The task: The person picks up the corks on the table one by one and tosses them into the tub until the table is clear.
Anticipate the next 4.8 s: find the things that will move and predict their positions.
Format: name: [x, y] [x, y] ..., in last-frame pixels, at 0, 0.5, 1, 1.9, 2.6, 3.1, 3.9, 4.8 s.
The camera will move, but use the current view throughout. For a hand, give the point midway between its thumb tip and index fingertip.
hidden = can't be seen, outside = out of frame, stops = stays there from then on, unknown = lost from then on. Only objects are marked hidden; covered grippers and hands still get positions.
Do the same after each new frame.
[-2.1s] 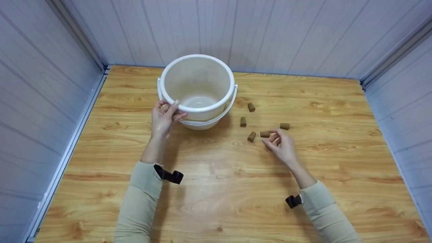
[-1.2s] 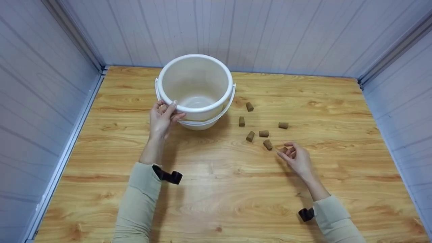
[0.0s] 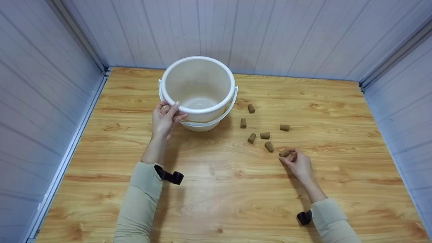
brown cork: [284, 153] [284, 152] [281, 144] [267, 122] [252, 100] [236, 88] [219, 77] hidden
right hand: [282, 154] [282, 153] [278, 145] [265, 123] [249, 101] [233, 89] [216, 79] [219, 79]

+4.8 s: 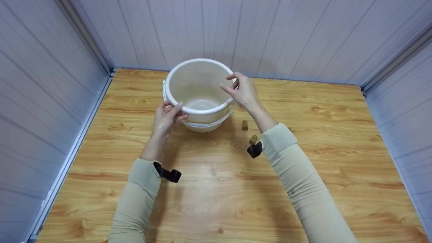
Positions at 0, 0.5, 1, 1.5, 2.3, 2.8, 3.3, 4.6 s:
left hand: [176, 101] [163, 92] [162, 80] [165, 79] stops
right hand: [222, 81] [231, 86] [247, 103] [263, 123] [276, 140] [271, 147] stops

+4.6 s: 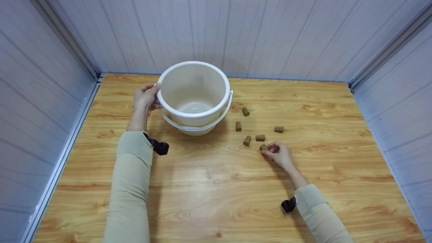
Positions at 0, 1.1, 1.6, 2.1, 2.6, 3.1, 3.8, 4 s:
brown cork: [263, 148] [253, 132] [242, 119] [229, 101] [216, 90] [205, 93] [202, 109] [202, 109]
right hand: [263, 148] [251, 133] [241, 119] [227, 102] [215, 92] [205, 85] [205, 87] [207, 90]

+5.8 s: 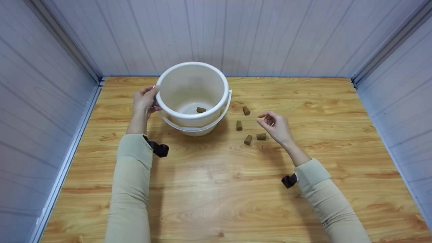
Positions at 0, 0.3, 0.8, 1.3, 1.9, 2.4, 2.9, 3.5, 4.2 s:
brown cork: [280, 127] [280, 127] [280, 127] [280, 127] [280, 127] [280, 127] [279, 127] [277, 125] [264, 115]
right hand: [256, 118] [265, 118] [275, 121] [280, 125] [279, 126] [279, 126] [278, 126] [276, 125] [263, 115]

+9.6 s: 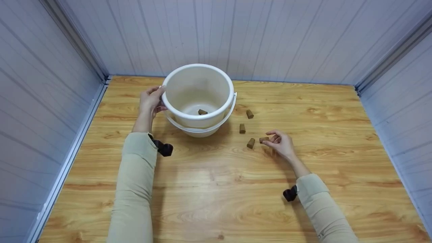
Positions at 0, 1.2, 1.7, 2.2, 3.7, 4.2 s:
brown cork: [264, 140] [264, 140] [264, 140] [263, 140] [244, 125] [232, 116]
right hand: [263, 137] [263, 139] [263, 139] [264, 138] [244, 124] [232, 115]

